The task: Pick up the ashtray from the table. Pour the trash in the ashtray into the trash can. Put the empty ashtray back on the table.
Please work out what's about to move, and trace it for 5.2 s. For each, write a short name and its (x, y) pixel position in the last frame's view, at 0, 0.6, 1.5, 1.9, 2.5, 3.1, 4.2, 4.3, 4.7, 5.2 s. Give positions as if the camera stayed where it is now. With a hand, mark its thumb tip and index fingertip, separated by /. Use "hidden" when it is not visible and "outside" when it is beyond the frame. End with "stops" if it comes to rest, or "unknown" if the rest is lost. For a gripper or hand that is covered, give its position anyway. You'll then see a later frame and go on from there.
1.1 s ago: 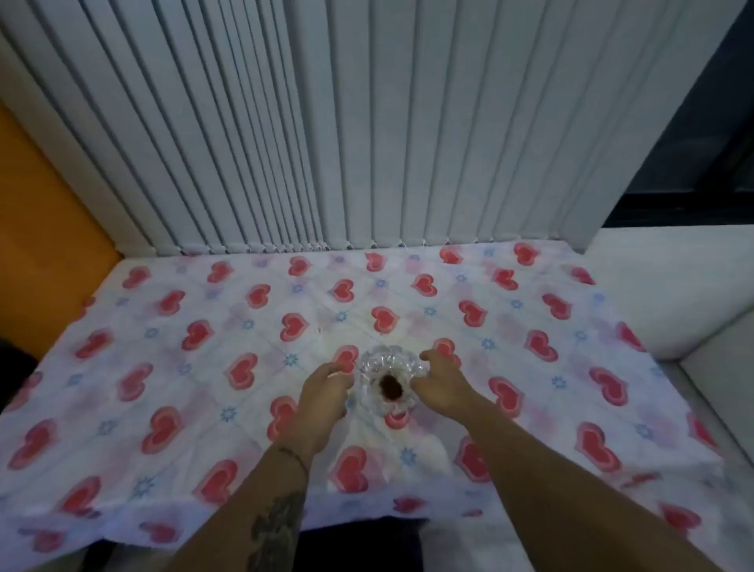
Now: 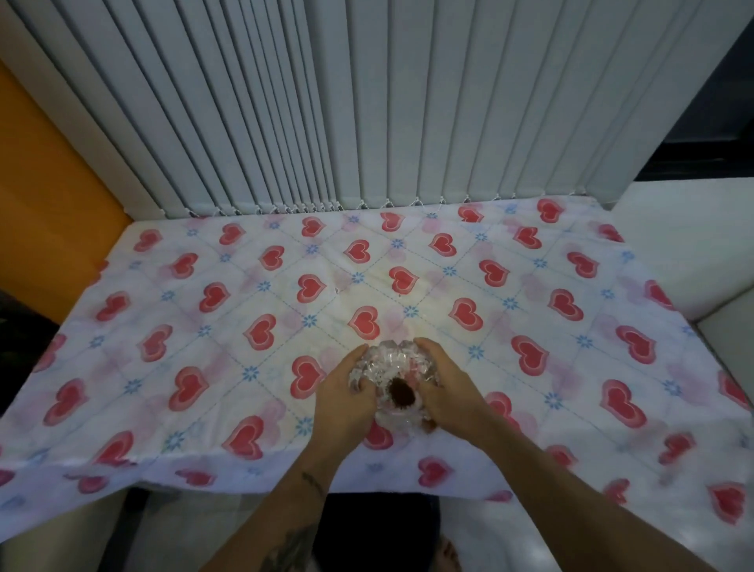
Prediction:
clear scalloped glass ashtray: (397, 377) outside (367, 531) (374, 512) (361, 500) (358, 513) (365, 534) (363, 543) (366, 541) outside
left hand: (364, 379)/(367, 345) (315, 534)/(328, 505) (349, 517)/(355, 498) (320, 503)/(315, 477) (318, 507)/(316, 475) (349, 490)/(359, 496) (353, 509)/(367, 507) (354, 513)/(365, 501) (350, 518)/(365, 509) (298, 541)/(318, 525)
right hand: (416, 371)/(410, 342) outside/(365, 525) (367, 549)/(359, 523) (375, 533)/(370, 506) (376, 518)/(366, 491) (375, 527)/(365, 500) (378, 525)/(375, 528) (375, 535)/(372, 523) (383, 535)/(375, 507) (357, 557)/(344, 512)

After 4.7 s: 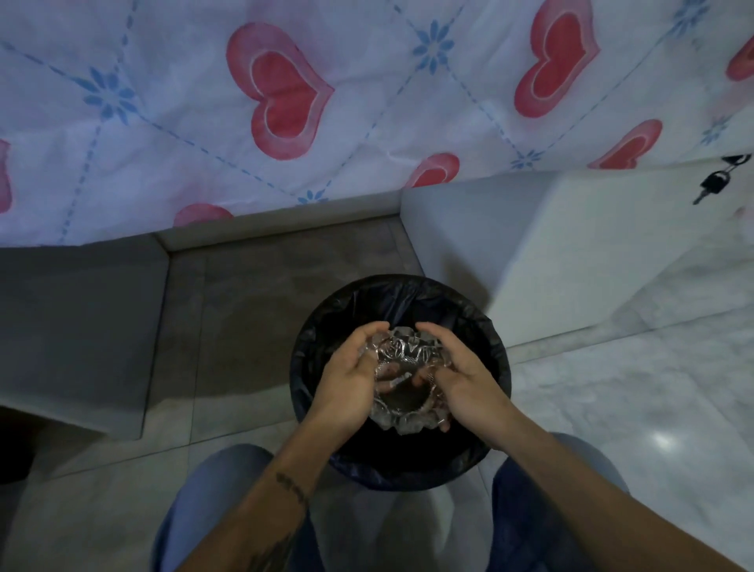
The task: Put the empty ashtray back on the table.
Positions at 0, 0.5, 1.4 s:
clear scalloped glass ashtray: (405, 380) (398, 182) outside
left hand: (370, 349)/(395, 327) (255, 89)/(323, 34) outside
right hand: (433, 366)/(411, 326) (471, 157)/(398, 69) outside

